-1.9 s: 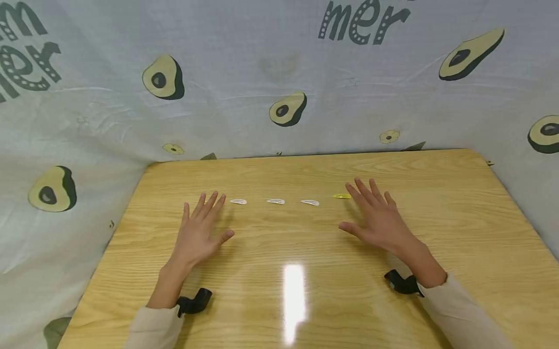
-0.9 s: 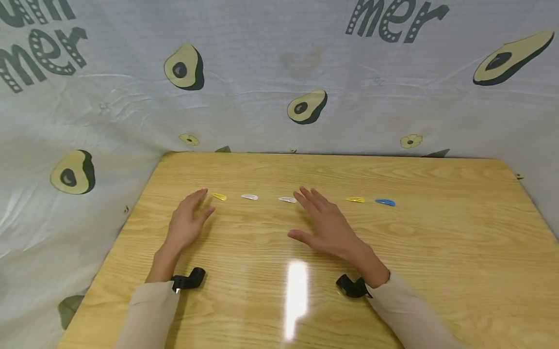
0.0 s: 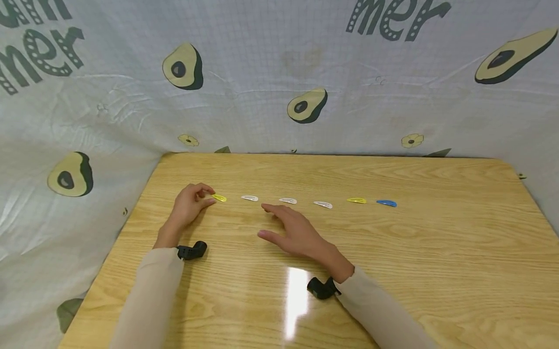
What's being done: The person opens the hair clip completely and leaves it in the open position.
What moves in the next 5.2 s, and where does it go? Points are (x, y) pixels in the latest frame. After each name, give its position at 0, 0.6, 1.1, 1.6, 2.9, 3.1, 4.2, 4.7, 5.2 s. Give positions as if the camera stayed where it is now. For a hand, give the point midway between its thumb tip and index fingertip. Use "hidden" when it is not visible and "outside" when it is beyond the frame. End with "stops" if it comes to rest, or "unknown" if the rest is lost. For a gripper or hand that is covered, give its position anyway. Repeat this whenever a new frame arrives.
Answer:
yellow snap hair clip: (219, 198) (222, 198) (220, 202) (222, 207) (235, 211) (242, 211) (276, 216) (295, 218) (310, 221)
left hand: (211, 196) (212, 198) (210, 202) (213, 206) (226, 211) (231, 212) (264, 218) (282, 220) (298, 222)
right hand: (257, 219) (242, 214) (232, 208) (225, 205) (236, 211) (242, 212) (279, 216) (296, 218) (312, 220)

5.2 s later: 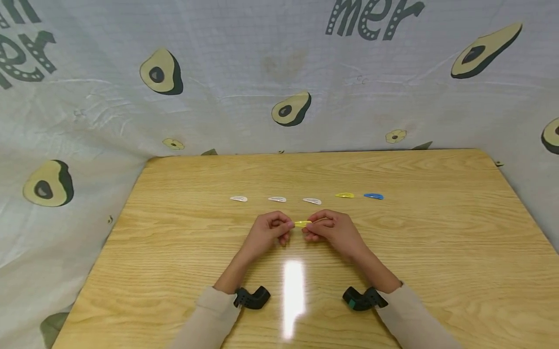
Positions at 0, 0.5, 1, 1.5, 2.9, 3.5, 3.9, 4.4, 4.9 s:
yellow snap hair clip: (301, 224) (311, 228) (313, 236) (318, 247) (320, 257) stops
left hand: (289, 226) (300, 229) (301, 238) (306, 249) (306, 259) stops
right hand: (304, 223) (314, 226) (315, 235) (320, 247) (320, 258) stops

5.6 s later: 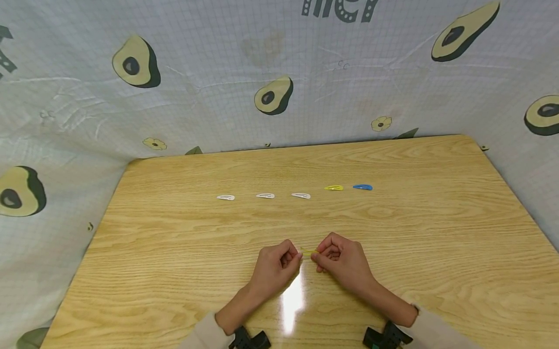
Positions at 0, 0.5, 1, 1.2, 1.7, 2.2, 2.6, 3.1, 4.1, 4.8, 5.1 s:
yellow snap hair clip: (307, 253) (306, 251) (303, 246) (299, 242) (282, 236) (262, 228) (248, 221) (228, 216) (204, 209) (195, 207) (192, 204)
left hand: (296, 259) (295, 254) (292, 248) (287, 245) (270, 238) (250, 230) (235, 224) (217, 218) (192, 211) (184, 208) (181, 205)
right hand: (311, 255) (309, 253) (307, 250) (303, 247) (286, 239) (266, 230) (251, 226) (232, 218) (207, 210) (198, 208) (195, 206)

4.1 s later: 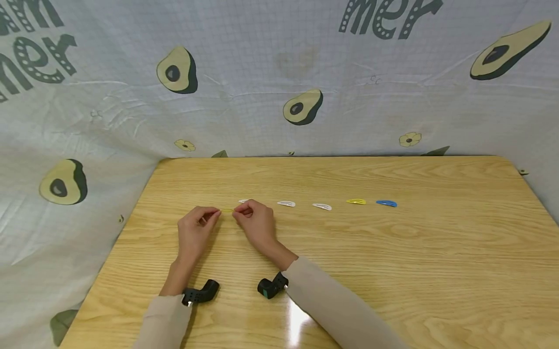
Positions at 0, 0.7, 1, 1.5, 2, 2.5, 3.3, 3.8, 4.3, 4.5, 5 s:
yellow snap hair clip: (227, 211) (219, 208) (216, 205) (213, 204) (213, 204) (219, 205) (225, 205) stops
left hand: (216, 212) (208, 208) (205, 206) (203, 204) (203, 204) (208, 207) (214, 207) (213, 206) (216, 206) (223, 206) (232, 201)
right hand: (230, 212) (222, 210) (219, 208) (217, 205) (217, 206) (222, 207) (230, 206) (229, 208) (235, 206) (242, 203) (248, 202)

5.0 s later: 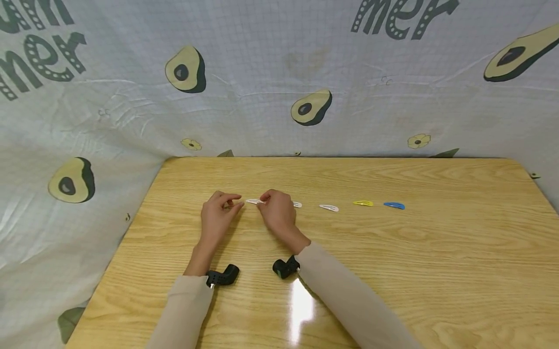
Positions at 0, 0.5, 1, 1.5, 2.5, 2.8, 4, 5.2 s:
white snap hair clip: (254, 201) (254, 201) (257, 205) (268, 208) (292, 220) (309, 231) (344, 255) (361, 269)
left hand: (238, 200) (243, 196) (246, 199) (255, 202) (275, 217) (290, 227) (320, 253) (338, 267)
right hand: (255, 202) (255, 206) (256, 207) (267, 208) (290, 220) (305, 229) (334, 250) (354, 267)

